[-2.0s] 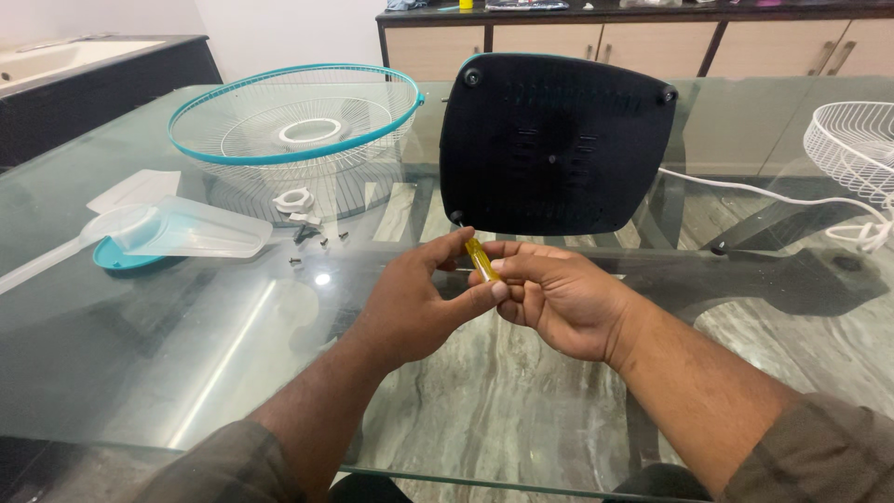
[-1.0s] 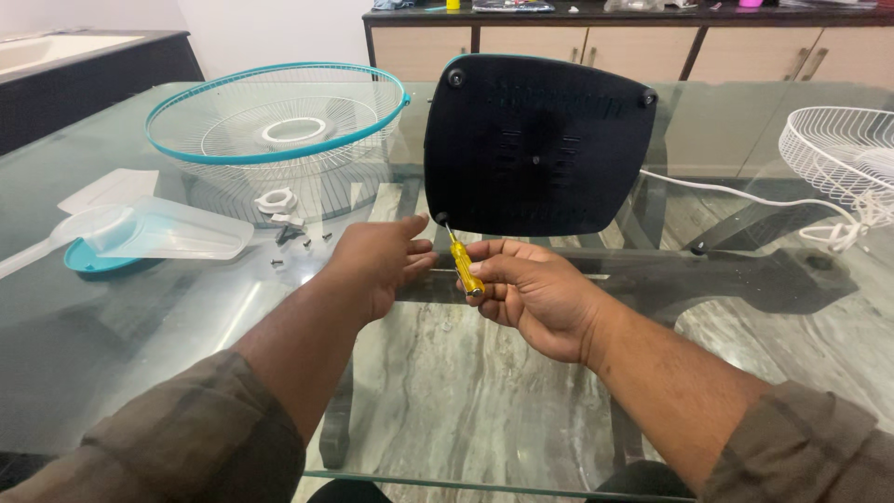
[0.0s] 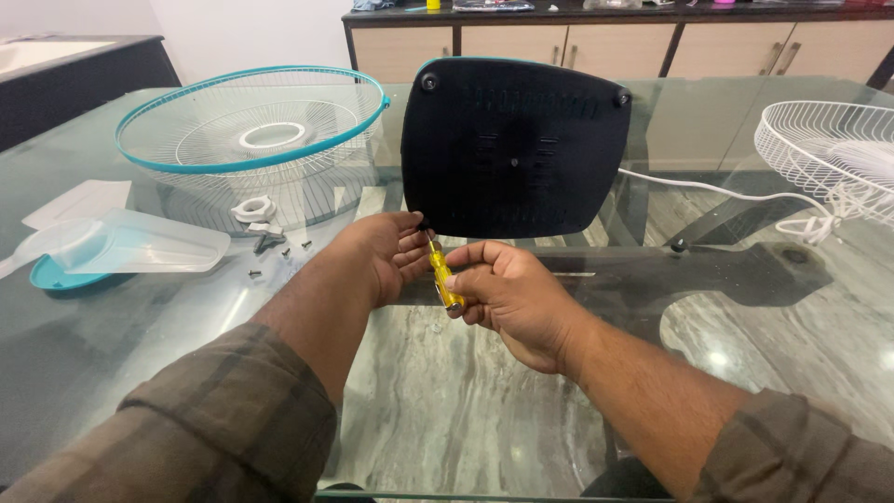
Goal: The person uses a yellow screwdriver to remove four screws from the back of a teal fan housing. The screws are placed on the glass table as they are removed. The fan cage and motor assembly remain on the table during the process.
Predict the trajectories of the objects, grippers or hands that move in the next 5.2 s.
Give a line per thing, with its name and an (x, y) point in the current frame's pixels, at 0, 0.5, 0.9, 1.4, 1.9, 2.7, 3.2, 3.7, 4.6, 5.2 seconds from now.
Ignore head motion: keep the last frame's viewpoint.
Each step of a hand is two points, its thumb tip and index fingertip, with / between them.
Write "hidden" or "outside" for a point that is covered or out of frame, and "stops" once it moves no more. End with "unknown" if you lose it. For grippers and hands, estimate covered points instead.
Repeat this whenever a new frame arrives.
yellow screwdriver: (441, 272) (455, 257) (461, 252) (458, 252) (458, 252) (458, 252) (456, 252) (456, 253) (464, 247) (523, 241)
black rubber foot with screw: (422, 224) (420, 221) (419, 221) (420, 219) (421, 222) (417, 222) (414, 223) (416, 220) (420, 234) (453, 248)
left hand: (415, 214)/(420, 224) (409, 213)/(419, 227) (411, 213)/(417, 226) (413, 208)/(415, 224) (411, 211)/(423, 228) (409, 214)/(416, 223) (407, 212)/(413, 224) (423, 210)/(415, 219) (415, 231)/(420, 229) (450, 253)/(459, 240)
right hand: (447, 278)/(442, 267) (469, 272)/(459, 256) (478, 265)/(466, 250) (475, 267)/(462, 249) (475, 266)/(463, 250) (475, 266)/(462, 250) (474, 267)/(461, 250) (473, 267)/(462, 250) (481, 266)/(461, 242) (492, 252)/(494, 248)

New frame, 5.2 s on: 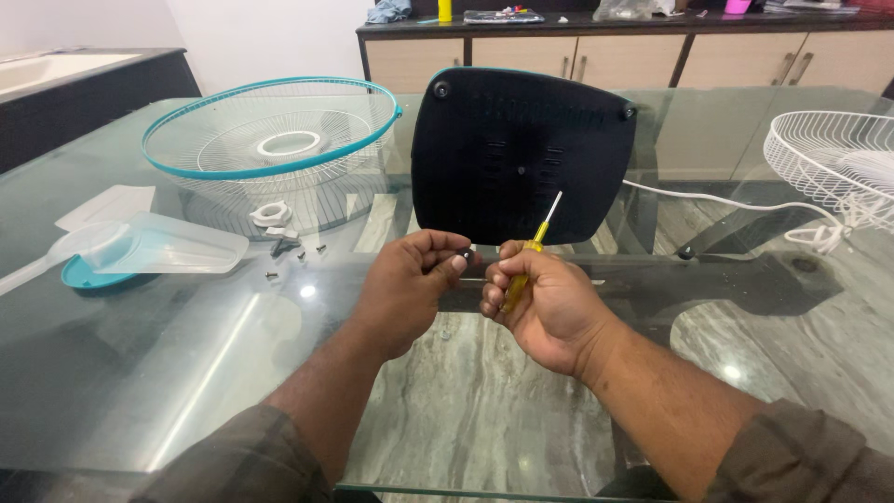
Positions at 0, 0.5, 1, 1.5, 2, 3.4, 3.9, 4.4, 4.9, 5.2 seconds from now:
yellow screwdriver: (534, 249) (537, 242) (536, 242) (603, 237) (728, 243) (712, 250) (614, 270) (517, 287) (506, 281) (517, 258)
black rubber foot with screw: (465, 254) (473, 259) (480, 265) (557, 258) (695, 258) hidden hidden (691, 264) stops
left hand: (461, 259)/(469, 247) (469, 264)/(478, 254) (478, 268)/(486, 262) (471, 263)/(472, 263) (469, 267)/(470, 268) (475, 271)/(472, 276) (487, 281)/(479, 273) (489, 289)/(487, 285) (463, 268)/(468, 263) (462, 260)/(465, 257)
right hand: (503, 259)/(505, 255) (481, 259)/(476, 251) (486, 263)/(483, 265) (562, 254)/(561, 262) (702, 259)/(710, 261) (692, 262)/(750, 231) (634, 293)/(623, 263) (526, 303)/(518, 280) (528, 301)/(516, 282) (536, 281)/(535, 270)

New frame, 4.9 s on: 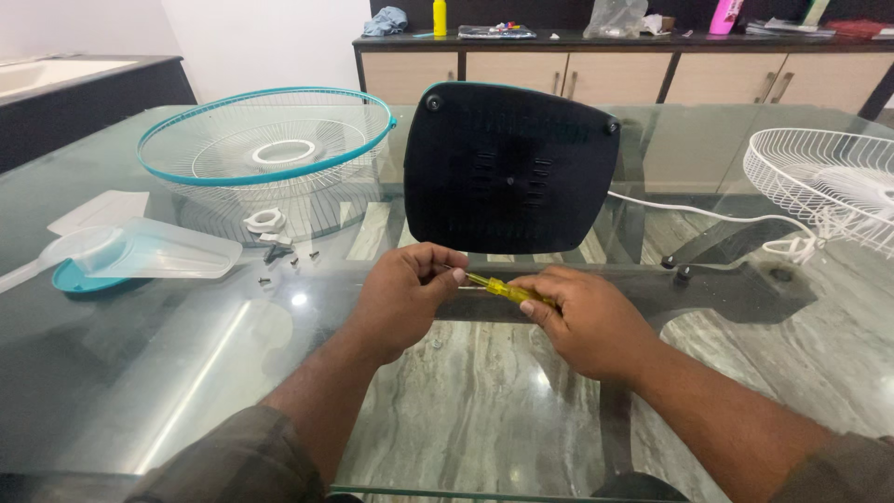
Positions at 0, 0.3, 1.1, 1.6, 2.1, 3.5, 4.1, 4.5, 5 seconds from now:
yellow screwdriver: (503, 288) (514, 266) (512, 199) (444, 169) (441, 173) (443, 161) (442, 161) (449, 161) (442, 158)
left hand: (461, 275)/(465, 270) (460, 267)/(463, 265) (477, 216)/(480, 229) (451, 150)/(457, 176) (451, 150)/(453, 177) (440, 129)/(430, 167) (437, 127)/(431, 163) (442, 125)/(439, 159) (433, 123)/(436, 150)
right hand: (524, 308)/(512, 289) (532, 288)/(531, 278) (524, 210)/(504, 219) (463, 171)/(437, 191) (458, 172)/(425, 189) (453, 143)/(435, 167) (449, 137)/(436, 161) (446, 141)/(446, 166) (462, 150)/(430, 167)

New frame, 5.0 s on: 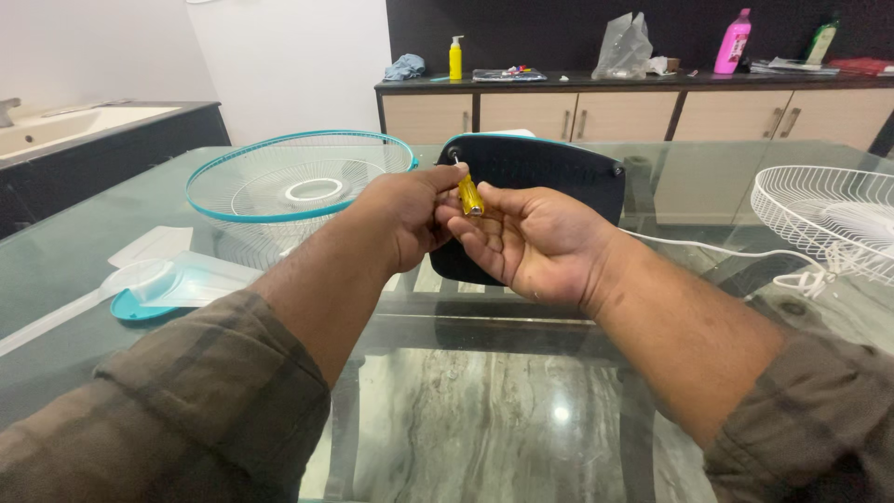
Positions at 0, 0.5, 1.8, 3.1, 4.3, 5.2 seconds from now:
left hand: (460, 160)/(462, 184) (477, 166)/(467, 192) (438, 166)/(458, 185) (443, 188)/(439, 187) (443, 174)/(450, 190) (460, 159)/(462, 185)
right hand: (488, 185)/(457, 200) (476, 194)/(469, 212) (470, 182)/(455, 205) (476, 214)/(451, 227) (479, 190)/(458, 204) (481, 173)/(461, 194)

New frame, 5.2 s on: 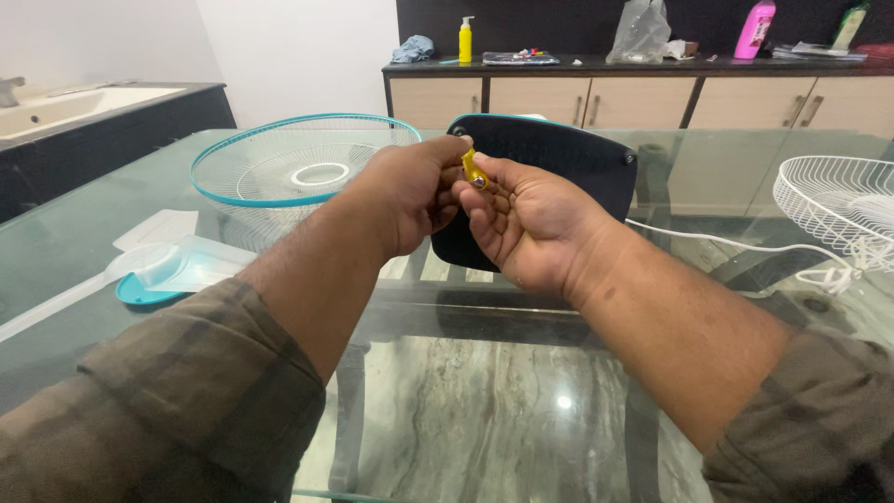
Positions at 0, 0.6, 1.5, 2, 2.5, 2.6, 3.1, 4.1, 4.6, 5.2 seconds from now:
yellow screwdriver: (472, 168) (456, 169) (460, 178) (462, 177) (464, 179) (465, 175) (458, 181) (458, 188) (469, 186) (468, 178)
black rubber foot with screw: (458, 131) (458, 131) (458, 131) (458, 131) (458, 131) (458, 131) (458, 131) (458, 131) (458, 131) (442, 142)
left hand: (462, 139)/(464, 167) (442, 150)/(468, 163) (444, 160)/(471, 179) (458, 152)/(456, 173) (450, 158)/(459, 178) (450, 151)/(456, 172) (447, 160)/(458, 177) (442, 157)/(462, 169) (455, 155)/(461, 167) (426, 136)/(441, 160)
right hand: (483, 153)/(463, 175) (472, 161)/(456, 184) (474, 181)/(458, 193) (469, 175)/(461, 190) (475, 171)/(468, 194) (472, 167)/(466, 189) (472, 180)/(456, 202) (471, 190)/(465, 208) (466, 178)/(466, 200) (473, 181)/(476, 199)

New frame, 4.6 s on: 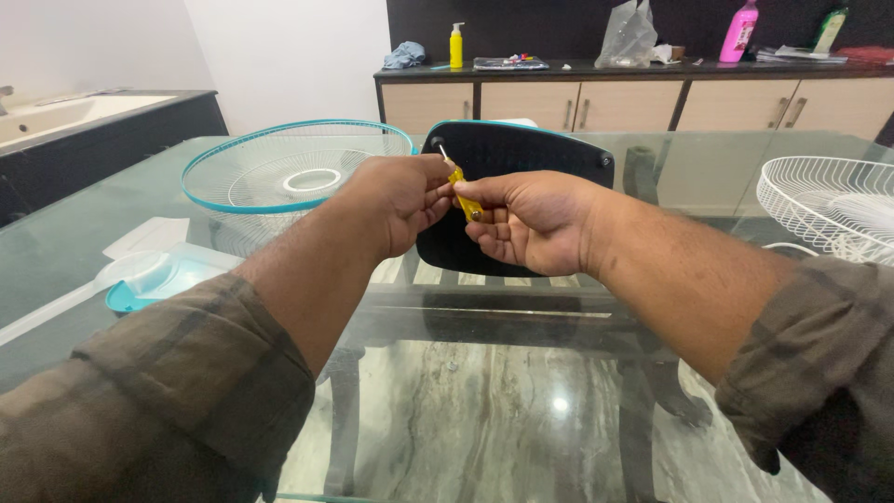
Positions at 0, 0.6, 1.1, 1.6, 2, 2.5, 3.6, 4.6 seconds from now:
yellow screwdriver: (462, 189) (461, 181) (480, 192) (511, 182) (515, 184) (563, 208) (686, 203) (747, 247)
black rubber foot with screw: (436, 142) (433, 145) (430, 147) (428, 146) (439, 149) (470, 206) (640, 232) (708, 301)
left hand: (448, 159)/(454, 170) (420, 140)/(435, 164) (425, 132)/(442, 157) (420, 142)/(438, 150) (432, 147)/(444, 155) (465, 204)/(467, 214) (600, 233)/(595, 245) (581, 241)/(575, 250)
right hand: (460, 181)/(460, 203) (466, 184)/(470, 202) (497, 216)/(494, 209) (522, 214)/(517, 209) (522, 213)/(516, 212) (534, 231)/(541, 227) (645, 235)/(645, 238) (710, 268)/(732, 285)

